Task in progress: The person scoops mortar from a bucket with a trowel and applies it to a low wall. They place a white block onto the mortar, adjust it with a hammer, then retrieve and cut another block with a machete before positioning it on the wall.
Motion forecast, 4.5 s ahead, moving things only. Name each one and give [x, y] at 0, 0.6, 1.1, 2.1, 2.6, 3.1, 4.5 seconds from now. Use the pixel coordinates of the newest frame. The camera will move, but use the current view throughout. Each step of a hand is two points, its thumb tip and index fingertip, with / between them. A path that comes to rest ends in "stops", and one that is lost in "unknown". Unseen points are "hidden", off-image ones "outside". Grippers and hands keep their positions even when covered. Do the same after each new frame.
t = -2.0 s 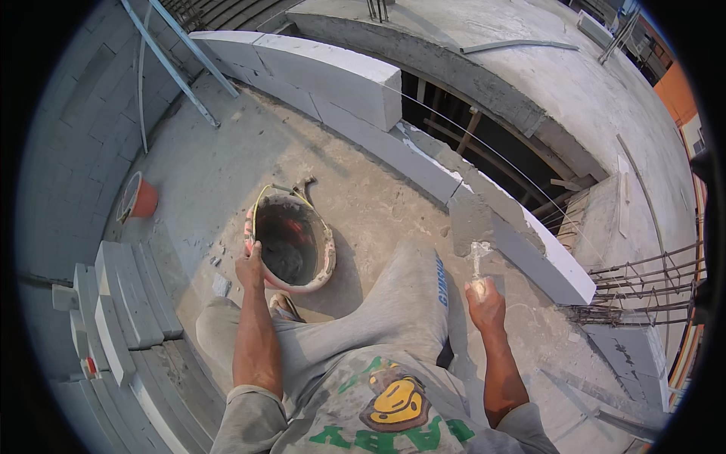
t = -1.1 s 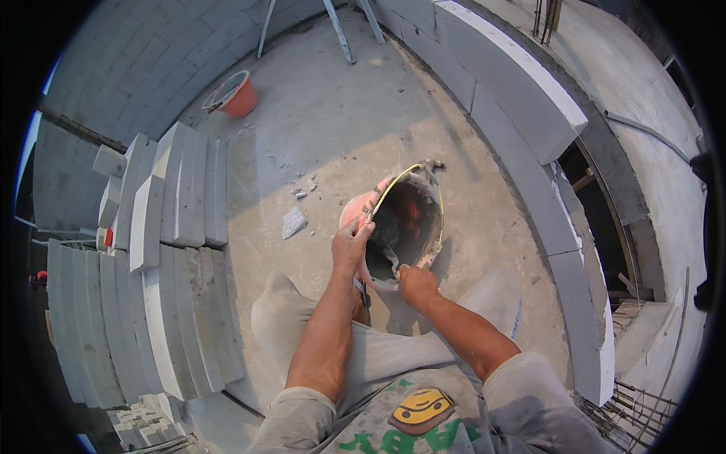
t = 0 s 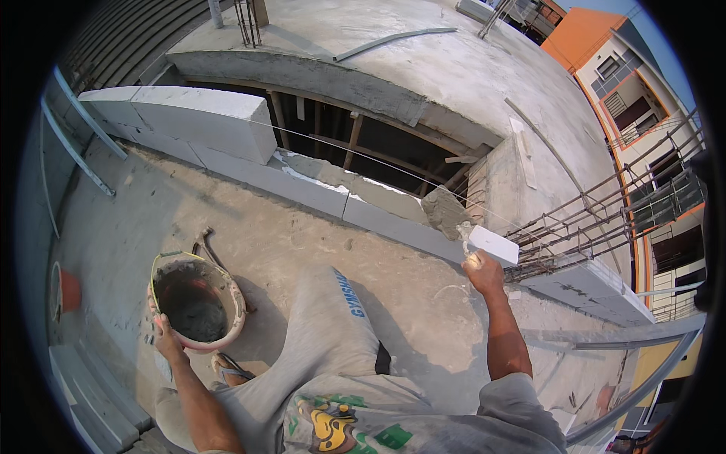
mortar trowel with pale handle: [459, 230] [481, 240] [470, 257] [460, 254] [426, 243] [376, 231] [296, 236]
left hand: [163, 315]/[164, 318] [164, 312]/[164, 312] [168, 307]/[163, 309] [169, 302]/[168, 305] [175, 301]/[172, 303] [174, 302]/[174, 305] [168, 324]/[169, 324]
right hand: [466, 266]/[474, 259] [492, 274]/[496, 262] [472, 261]/[466, 269] [455, 263]/[464, 269] [422, 252]/[421, 260] [368, 238]/[371, 246] [296, 253]/[310, 247]

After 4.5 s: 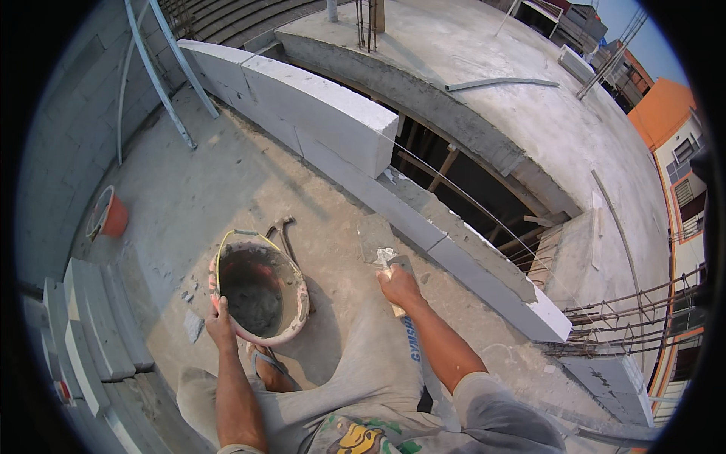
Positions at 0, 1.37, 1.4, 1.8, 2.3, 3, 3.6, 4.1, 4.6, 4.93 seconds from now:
mortar trowel with pale handle: [383, 257] [287, 321] [288, 314] [380, 242] [364, 188] [351, 209] [352, 159] [371, 225] [355, 209] [385, 193]
left hand: [221, 297]/[221, 296] [238, 296]/[238, 299] [237, 295]/[237, 298] [231, 294]/[229, 293] [233, 296]/[233, 295] [234, 292]/[236, 294] [229, 298]/[231, 299] [227, 298]/[232, 302] [227, 291]/[232, 295] [230, 291]/[233, 294]
right hand: [379, 273]/[393, 271] [311, 342]/[315, 336] [314, 339]/[321, 334] [365, 272]/[370, 260] [330, 193]/[349, 191] [309, 226]/[335, 219] [305, 158]/[342, 162] [332, 233]/[357, 229] [320, 236]/[340, 224] [345, 208]/[367, 202]

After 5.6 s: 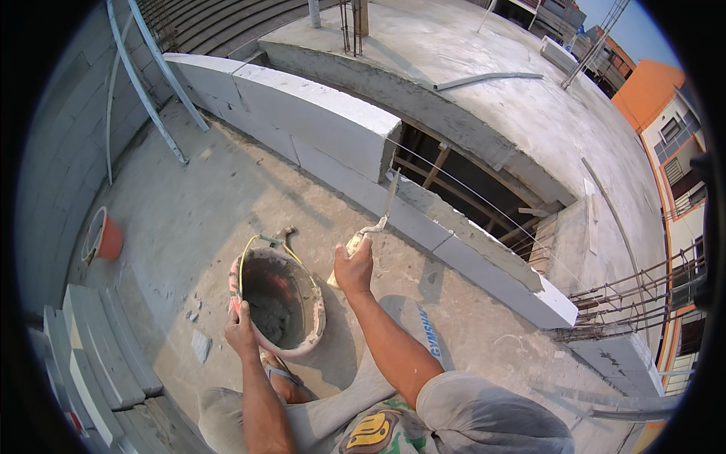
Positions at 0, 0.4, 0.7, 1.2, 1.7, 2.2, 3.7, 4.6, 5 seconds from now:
mortar trowel with pale handle: [380, 224] [349, 204] [374, 219] [352, 207] [411, 199] [339, 207] [255, 357] stops
pink mortar bucket with yellow handle: [278, 302] [273, 305] [272, 305] [270, 306] [264, 306] [265, 309] [238, 326] stops
left hand: [243, 304]/[238, 303] [238, 315]/[238, 313] [237, 313]/[241, 316] [237, 319]/[240, 319] [226, 317]/[230, 318] [229, 326]/[235, 325] outside unknown
right hand: [338, 247]/[366, 234] [306, 209]/[338, 208] [334, 221]/[356, 220] [309, 213]/[343, 210] [403, 203]/[400, 206] [323, 217]/[324, 222] [193, 384]/[195, 369] unknown

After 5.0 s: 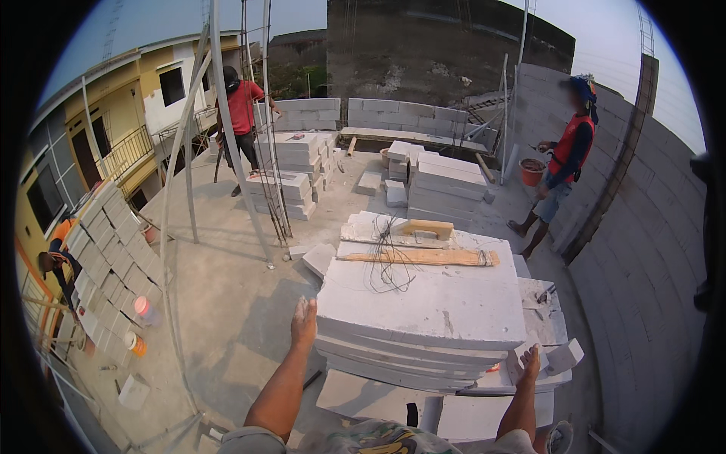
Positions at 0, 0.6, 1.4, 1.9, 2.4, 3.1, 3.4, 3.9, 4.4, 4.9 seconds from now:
large white block: [420, 305] [422, 314] [414, 303] [397, 296] [366, 372] outside hidden hidden hidden hidden
left hand: [313, 302]/[301, 298] [317, 302]/[309, 304] [319, 269]/[303, 254] outside outside outside outside outside unknown
right hand: [537, 345]/[532, 349] [525, 322]/[512, 320] [458, 310]/[480, 275] [435, 312]/[430, 265] [412, 389]/[407, 332] outside unknown

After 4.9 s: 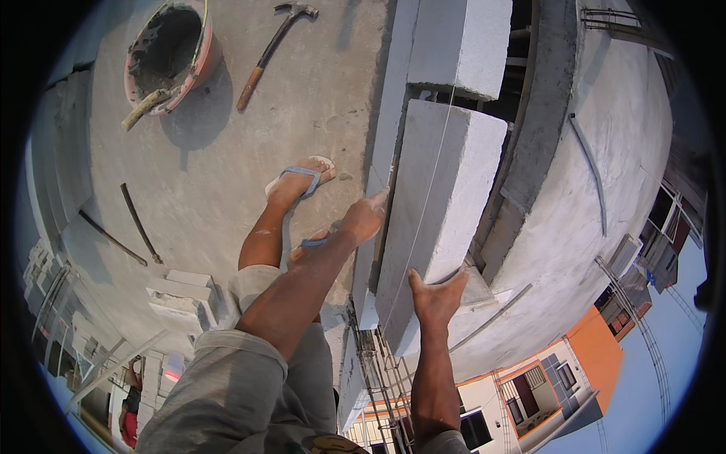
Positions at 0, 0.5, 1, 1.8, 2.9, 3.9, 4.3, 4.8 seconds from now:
large white block: [440, 210] [439, 193] [435, 193] [435, 195] [430, 201] stops
claw hammer: [269, 54] [269, 54] [269, 54] [269, 54] [269, 54] [269, 54] [271, 48] [275, 128]
left hand: [380, 209]/[385, 189] [387, 205]/[389, 178] [388, 203]/[390, 177] [389, 202]/[387, 181] [384, 197]/[381, 179] [279, 205]/[274, 199] [215, 169]/[223, 171] [202, 143]/[205, 128]
right hand: [411, 274]/[454, 266] [407, 262]/[453, 256] [403, 261]/[447, 258] [446, 247]/[443, 238] [437, 241]/[433, 232] [376, 240]/[379, 237] [252, 86]/[273, 88] [266, 166]/[280, 173]

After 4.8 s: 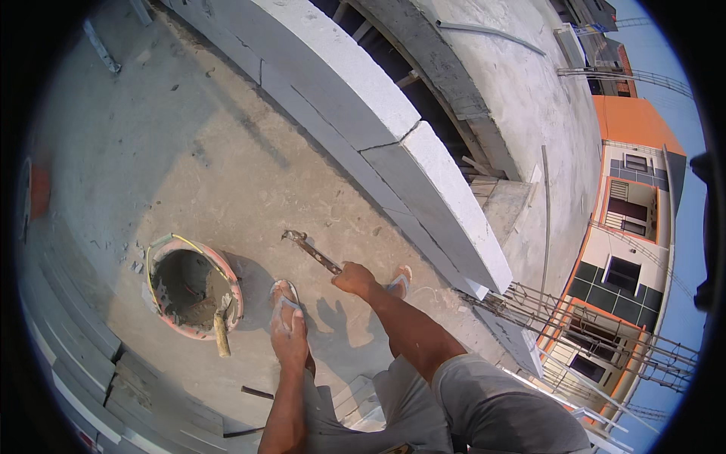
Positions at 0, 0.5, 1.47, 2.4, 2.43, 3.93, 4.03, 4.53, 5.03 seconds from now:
large white block: [442, 208] [457, 229] [431, 232] [434, 233] [434, 234] [441, 233] [442, 232] [436, 231] [432, 232]
claw hammer: [320, 258] [476, 341] [488, 312] [495, 314] [495, 315] [515, 307] [495, 258] [487, 245] [502, 281]
left hand: [297, 311]/[283, 302] [427, 141]/[400, 100] [394, 160]/[354, 114] [397, 170]/[357, 123] [397, 170]/[357, 123] [405, 170]/[370, 119] [407, 170]/[372, 120] [399, 169]/[366, 118] [394, 164]/[361, 115]
right hand: [334, 280]/[344, 274] [446, 340]/[444, 345] [457, 330]/[457, 332] [464, 333]/[464, 335] [464, 335]/[464, 337] [490, 319]/[481, 313] [475, 296]/[467, 299] [469, 284]/[461, 290] [483, 313]/[475, 321]

